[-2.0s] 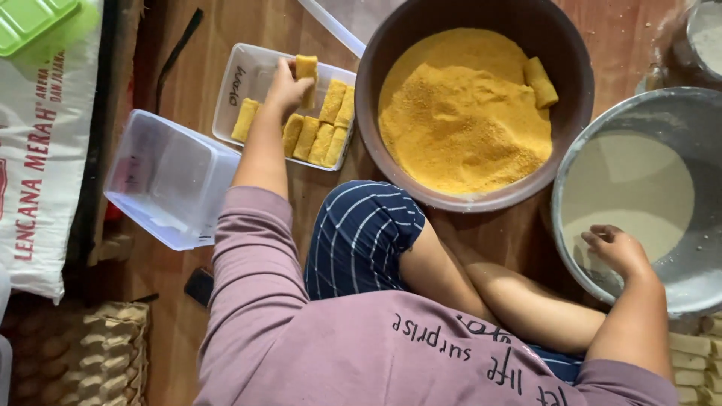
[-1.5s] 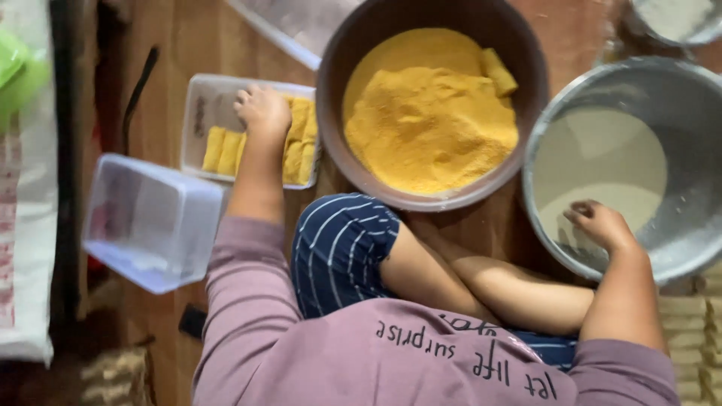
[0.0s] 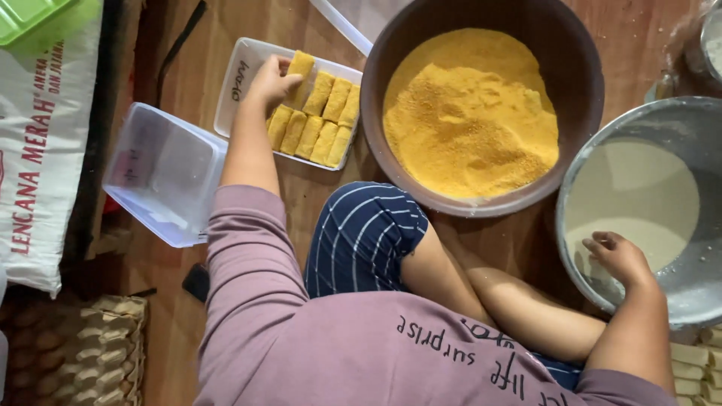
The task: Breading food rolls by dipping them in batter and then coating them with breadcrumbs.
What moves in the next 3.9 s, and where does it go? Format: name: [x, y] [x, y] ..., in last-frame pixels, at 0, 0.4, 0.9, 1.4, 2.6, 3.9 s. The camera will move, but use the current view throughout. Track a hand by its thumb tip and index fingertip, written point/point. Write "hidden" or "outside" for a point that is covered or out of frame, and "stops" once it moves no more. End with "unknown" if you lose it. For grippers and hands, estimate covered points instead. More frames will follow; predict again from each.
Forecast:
breaded roll: [298, 74] [303, 87] [310, 89] stops
breaded roll: hidden hidden hidden [508, 116] [284, 61] [361, 101]
left hand: [298, 80]/[294, 67] [301, 90]/[297, 81] [532, 99]/[540, 99] [519, 128]/[536, 108] [291, 65]/[277, 50] [491, 175]/[488, 161]
right hand: [589, 245]/[596, 242] [588, 246]/[597, 243] [607, 242]/[610, 235] [613, 241]/[612, 233] [592, 247]/[601, 247] outside

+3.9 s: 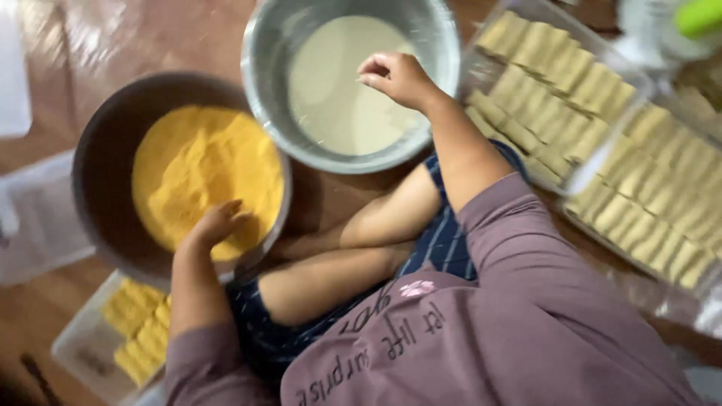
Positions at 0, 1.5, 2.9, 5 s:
food roll: hidden [377, 65] [372, 60] [248, 196]
clear plastic container labeled ayam: [122, 336] [122, 336] [90, 306] [66, 319]
left hand: [244, 219]/[235, 210] [185, 214]/[157, 208] [143, 321]/[150, 316] [221, 198]/[199, 197]
right hand: [368, 78]/[366, 72] [374, 68]/[380, 63] [335, 78]/[339, 67] unknown

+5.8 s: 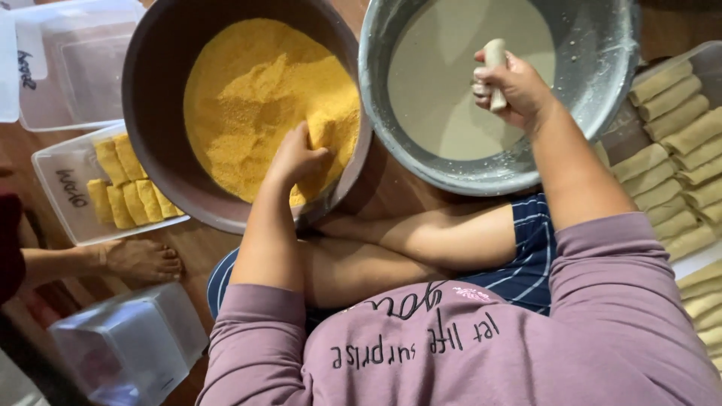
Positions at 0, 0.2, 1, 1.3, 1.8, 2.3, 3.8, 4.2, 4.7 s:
food roll: [319, 133] [287, 86] [259, 46] stops
food roll: [495, 74] [494, 86] [365, 141] [340, 158] [323, 144] [326, 147] [277, 53] stops
food roll: hidden hidden hidden hidden [679, 113] [641, 30] [468, 90] [339, 143] [330, 133]
left hand: [325, 154]/[315, 144] [306, 109]/[296, 102] [322, 123]/[340, 135] [360, 156]/[344, 153] [285, 113]/[302, 117] [322, 164]/[323, 136] [328, 148]/[297, 142] [310, 112]/[339, 126] [312, 104]/[303, 111]
right hand: [480, 73]/[480, 57] [489, 74]/[481, 75] [371, 122]/[369, 116] [565, 39]/[560, 37] [687, 115]/[712, 110] [662, 27]/[651, 23] [460, 102]/[482, 96] [342, 129]/[340, 121] [657, 88]/[656, 85]

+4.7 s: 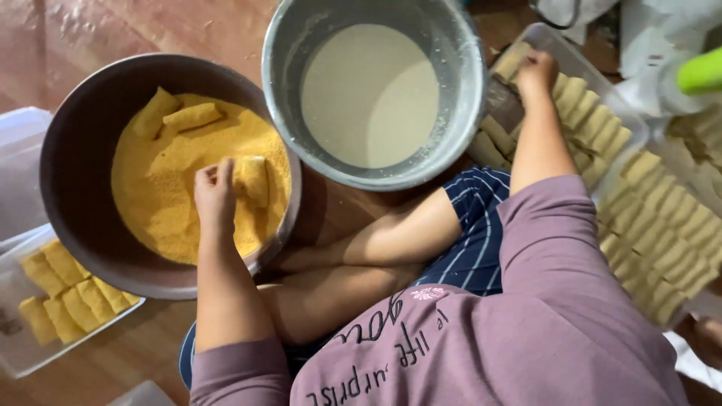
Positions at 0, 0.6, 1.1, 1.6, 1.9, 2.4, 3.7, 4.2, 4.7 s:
food roll: [255, 180] [241, 181] [248, 186] [205, 132] stops
food roll: [513, 63] [524, 54] [520, 60] [384, 70] [367, 99] [366, 104] [235, 192] [244, 180] [157, 149]
food roll: hidden hidden hidden hidden hidden hidden [564, 85] [500, 20] [363, 96]
left hand: [228, 160]/[223, 168] [251, 191]/[233, 193] [252, 200]/[249, 190] [229, 171]/[207, 159] [246, 178]/[225, 168] [256, 192]/[228, 188] [169, 172]/[207, 160] [238, 205]/[237, 183] [172, 163]/[150, 161]
right hand: [527, 62]/[525, 60] [528, 51]/[547, 45] [539, 54]/[527, 53] [381, 78]/[384, 66] [366, 111]/[369, 96] [352, 86]/[349, 108] [557, 99]/[577, 89] [501, 24]/[523, 13] [361, 108]/[362, 97]

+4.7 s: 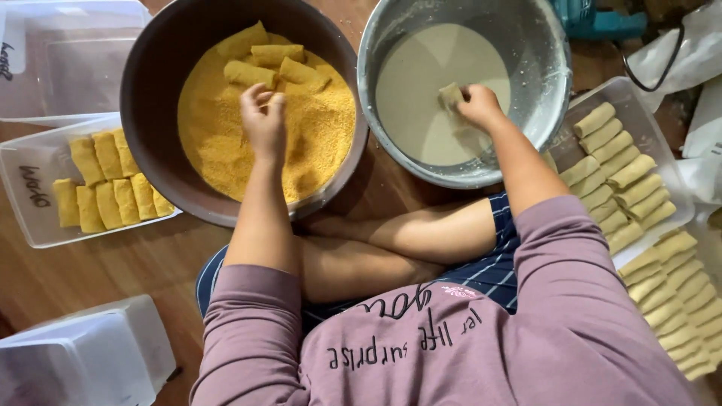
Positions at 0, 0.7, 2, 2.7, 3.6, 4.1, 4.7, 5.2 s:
food roll: [451, 97] [483, 86] [323, 135] [324, 136] [254, 38] stops
food roll: hidden hidden [631, 171] [575, 77] [458, 91] [490, 87] [355, 145] [313, 144]
left hand: [284, 93]/[264, 84] [307, 147]/[286, 140] [296, 119]/[294, 126] [330, 153]/[331, 133] [306, 116]/[293, 105] [322, 142]/[294, 138] [359, 157]/[351, 147] [276, 120]/[284, 139]
right hand: [455, 105]/[458, 96] [458, 85]/[464, 76] [626, 173]/[636, 176] [588, 75]/[594, 59] [457, 88]/[450, 90] [485, 101]/[489, 82] [477, 81]/[473, 77] [628, 190]/[643, 200]

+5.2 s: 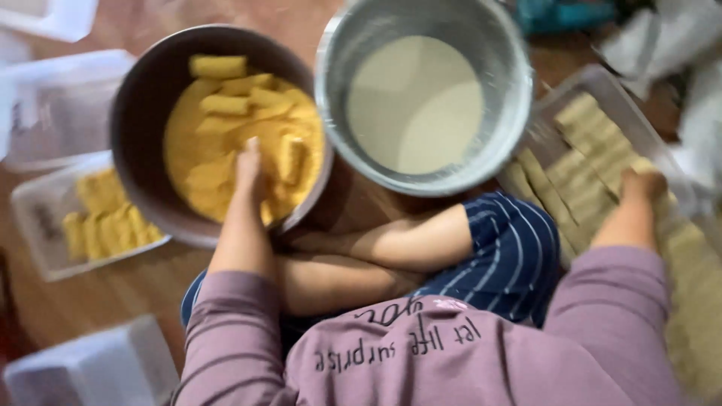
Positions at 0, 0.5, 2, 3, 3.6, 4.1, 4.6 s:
food roll: [291, 159] [284, 157] [248, 87] stops
food roll: [639, 170] [625, 121] [446, 104] [306, 148] [282, 152] [273, 150] [204, 119]
food roll: hidden hidden hidden hidden [624, 184] [480, 96] [396, 122]
left hand: [251, 141]/[263, 157] [292, 174]/[278, 169] [283, 164]/[256, 158] [278, 127]/[273, 135] [288, 162]/[283, 160] [276, 153]/[277, 153] [272, 147]/[272, 140]
right hand: [627, 171]/[645, 179] [625, 118]/[632, 113] [433, 123]/[436, 107] [641, 187]/[654, 197] [608, 200]/[600, 200] [477, 100]/[482, 84] [409, 100]/[417, 83]

